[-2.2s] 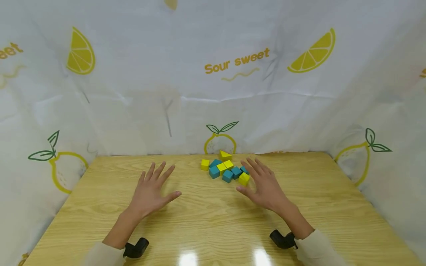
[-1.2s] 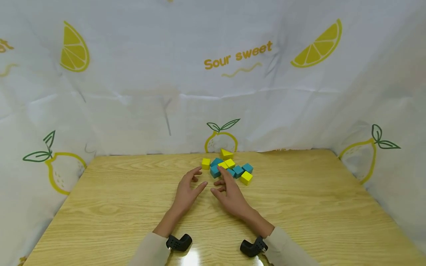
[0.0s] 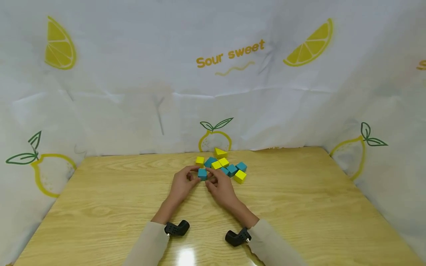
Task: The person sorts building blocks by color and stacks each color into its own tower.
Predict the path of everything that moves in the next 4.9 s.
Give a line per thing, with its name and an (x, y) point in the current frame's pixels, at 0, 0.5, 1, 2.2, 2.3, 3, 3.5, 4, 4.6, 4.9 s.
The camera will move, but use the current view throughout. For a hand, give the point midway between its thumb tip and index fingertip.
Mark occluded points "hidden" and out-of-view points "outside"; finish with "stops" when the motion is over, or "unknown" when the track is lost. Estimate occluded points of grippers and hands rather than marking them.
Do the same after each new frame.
teal cube block: (202, 174) (198, 182) (192, 191) (185, 199) stops
teal cube block: (224, 171) (224, 171) (224, 171) (224, 171) (224, 171) (224, 171) (224, 171) (221, 175) (216, 178) (213, 179)
left hand: (205, 174) (201, 183) (194, 191) (188, 201) stops
right hand: (211, 175) (205, 182) (200, 191) (193, 200) (193, 200) (198, 195) (222, 176) (224, 176) (222, 177) (220, 178)

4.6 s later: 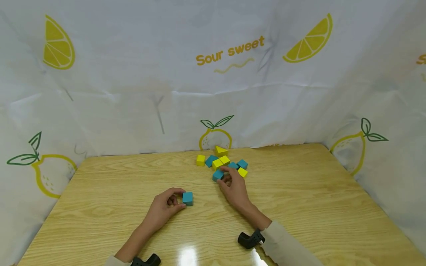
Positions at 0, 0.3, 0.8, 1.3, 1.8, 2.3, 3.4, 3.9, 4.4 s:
teal cube block: (218, 176) (215, 177) (215, 178) (213, 179) (205, 187) (199, 196) stops
right hand: (223, 175) (221, 176) (221, 178) (219, 180) (212, 187) (206, 196) stops

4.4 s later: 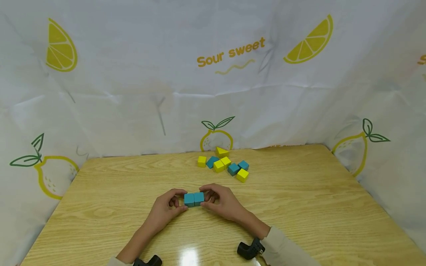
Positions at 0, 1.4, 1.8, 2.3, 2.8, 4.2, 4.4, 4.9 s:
teal cube block: (234, 169) (233, 170) (230, 173) (226, 178) (220, 179) (211, 180) (206, 181) (196, 189)
right hand: (205, 198) (233, 171) (233, 172) (229, 176) (225, 179) (218, 181) (214, 182) (203, 189)

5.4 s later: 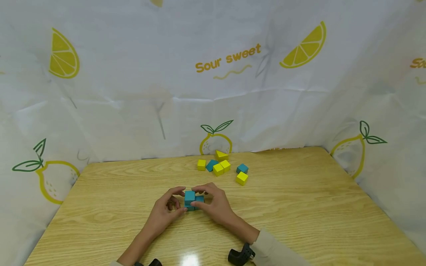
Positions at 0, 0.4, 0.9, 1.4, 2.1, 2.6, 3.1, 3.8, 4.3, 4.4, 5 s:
right hand: (197, 197) (195, 199) (195, 199) (195, 198) (195, 199) (197, 195) (211, 181) (239, 161) (251, 159) (252, 160) (251, 165)

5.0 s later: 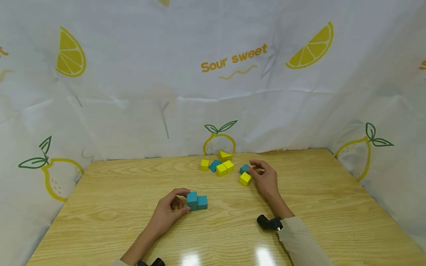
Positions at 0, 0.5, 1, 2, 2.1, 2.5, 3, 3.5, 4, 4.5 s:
teal cube block: (245, 169) (246, 169) (246, 168) (247, 167) (247, 167) (246, 164) (236, 164) (225, 172) (216, 179) (208, 187)
right hand: (255, 166) (252, 168) (253, 167) (254, 168) (255, 168) (253, 164) (244, 164) (231, 172) (223, 179) (215, 187)

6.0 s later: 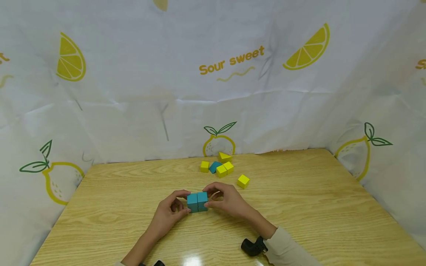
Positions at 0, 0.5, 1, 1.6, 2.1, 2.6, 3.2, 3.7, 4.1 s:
teal triangular block: (214, 167) (214, 167) (214, 167) (214, 167) (214, 168) (209, 173) (203, 180) stops
right hand: (209, 199) (209, 199) (217, 183) (213, 174) (212, 173) (211, 175) (209, 178) (208, 180) (208, 182)

